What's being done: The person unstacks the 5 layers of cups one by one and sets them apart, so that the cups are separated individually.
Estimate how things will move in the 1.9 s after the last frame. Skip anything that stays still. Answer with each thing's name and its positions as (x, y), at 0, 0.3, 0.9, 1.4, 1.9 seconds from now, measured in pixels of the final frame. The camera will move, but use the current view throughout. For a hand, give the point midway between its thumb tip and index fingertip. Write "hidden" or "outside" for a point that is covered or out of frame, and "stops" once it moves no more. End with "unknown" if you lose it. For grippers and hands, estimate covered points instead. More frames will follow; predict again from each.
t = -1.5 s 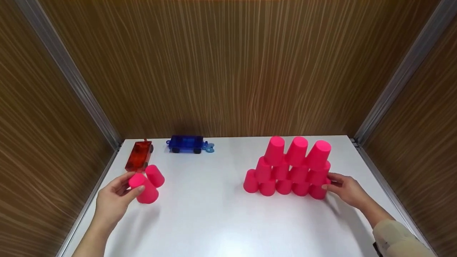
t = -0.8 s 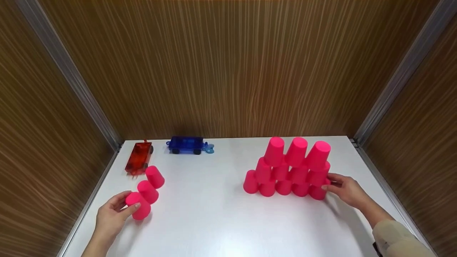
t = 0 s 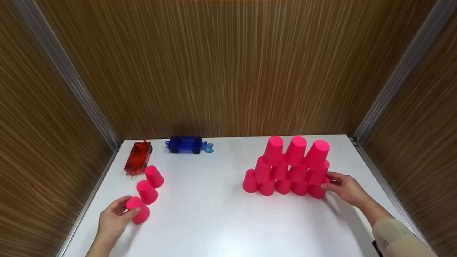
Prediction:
left hand: (140, 200) (140, 200) (141, 200) (139, 198) (140, 171)

